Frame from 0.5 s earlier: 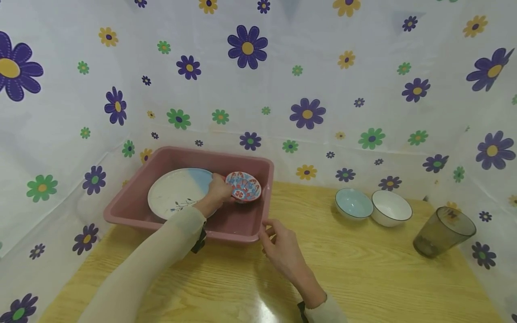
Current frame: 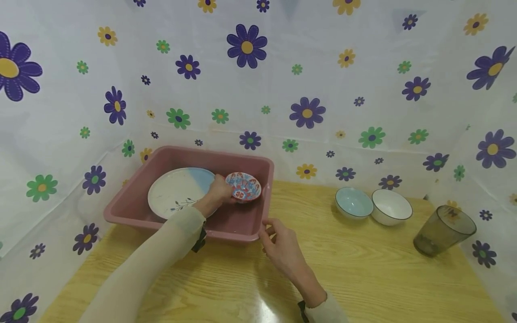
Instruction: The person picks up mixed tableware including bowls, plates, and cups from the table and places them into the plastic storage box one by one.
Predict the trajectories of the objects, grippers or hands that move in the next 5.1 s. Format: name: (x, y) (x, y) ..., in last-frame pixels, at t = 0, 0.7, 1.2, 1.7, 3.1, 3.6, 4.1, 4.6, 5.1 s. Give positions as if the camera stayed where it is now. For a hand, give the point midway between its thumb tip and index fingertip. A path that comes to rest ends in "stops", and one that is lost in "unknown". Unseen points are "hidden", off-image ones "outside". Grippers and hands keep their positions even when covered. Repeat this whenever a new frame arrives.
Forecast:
left hand: (224, 186) (230, 191) (228, 192) (231, 196) (239, 184) stops
right hand: (252, 222) (252, 222) (252, 222) (252, 222) (252, 223) (253, 223) (266, 215) (311, 201) (357, 205)

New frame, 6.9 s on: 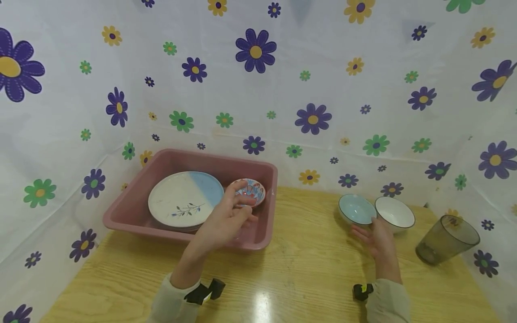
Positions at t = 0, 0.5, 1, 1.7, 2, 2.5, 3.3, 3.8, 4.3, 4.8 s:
light blue bowl: (357, 210) (357, 210) (358, 210) (356, 211) (356, 212) (354, 211) (351, 204) (342, 201) (329, 203) (313, 208)
left hand: (242, 192) (242, 192) (243, 193) (243, 192) (243, 192) (242, 192) (248, 196) (250, 196) (252, 197) (254, 199)
right hand: (359, 213) (357, 211) (358, 213) (356, 215) (357, 217) (355, 215) (348, 203) (341, 202) (331, 200) (317, 203)

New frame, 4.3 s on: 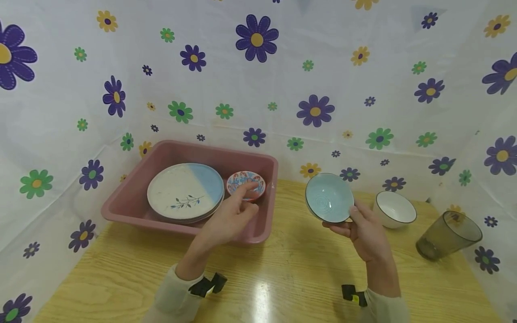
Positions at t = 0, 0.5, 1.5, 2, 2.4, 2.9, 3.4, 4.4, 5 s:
light blue bowl: (330, 198) (313, 204) (292, 221) (290, 222) (289, 223) (288, 225) (287, 224) (270, 207) (257, 188)
left hand: (251, 191) (254, 193) (261, 197) (262, 202) (261, 203) (261, 205) (261, 204) (243, 190) (229, 180)
right hand: (331, 195) (317, 198) (300, 208) (298, 209) (296, 209) (296, 209) (295, 207) (281, 197) (271, 203)

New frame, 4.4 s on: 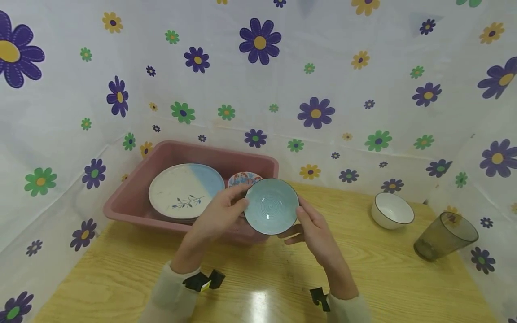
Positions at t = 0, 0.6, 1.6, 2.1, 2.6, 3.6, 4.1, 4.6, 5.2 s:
light blue bowl: (271, 206) (258, 188) (248, 180) (240, 176) (244, 173) (249, 178) (251, 180) stops
left hand: (246, 190) (231, 180) (223, 177) (216, 173) (222, 172) stops
right hand: (283, 196) (272, 203) (262, 211) (258, 212) (256, 215) (257, 215) (258, 213) (260, 209) (262, 210)

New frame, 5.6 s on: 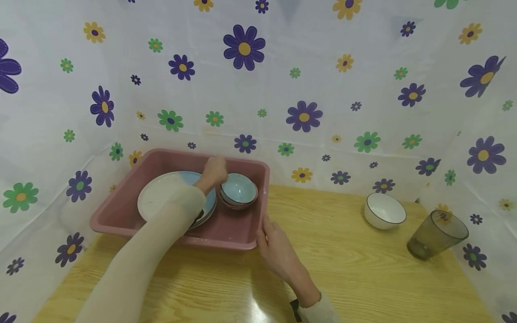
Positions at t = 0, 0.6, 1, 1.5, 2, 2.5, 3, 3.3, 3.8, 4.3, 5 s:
left hand: (217, 177) (216, 175) (216, 175) (216, 174) (218, 176) (231, 178) (244, 174) (246, 172) (255, 183) (260, 196) (271, 211)
right hand: (253, 216) (253, 217) (253, 217) (253, 217) (253, 217) (252, 216) (251, 217) (256, 220) (265, 220) (292, 216) (327, 211)

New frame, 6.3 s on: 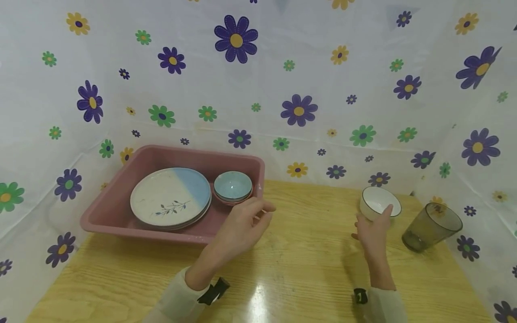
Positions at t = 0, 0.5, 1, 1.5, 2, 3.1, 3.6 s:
right hand: (362, 206) (371, 204) (377, 209) (380, 209) (379, 212) (374, 209) unknown

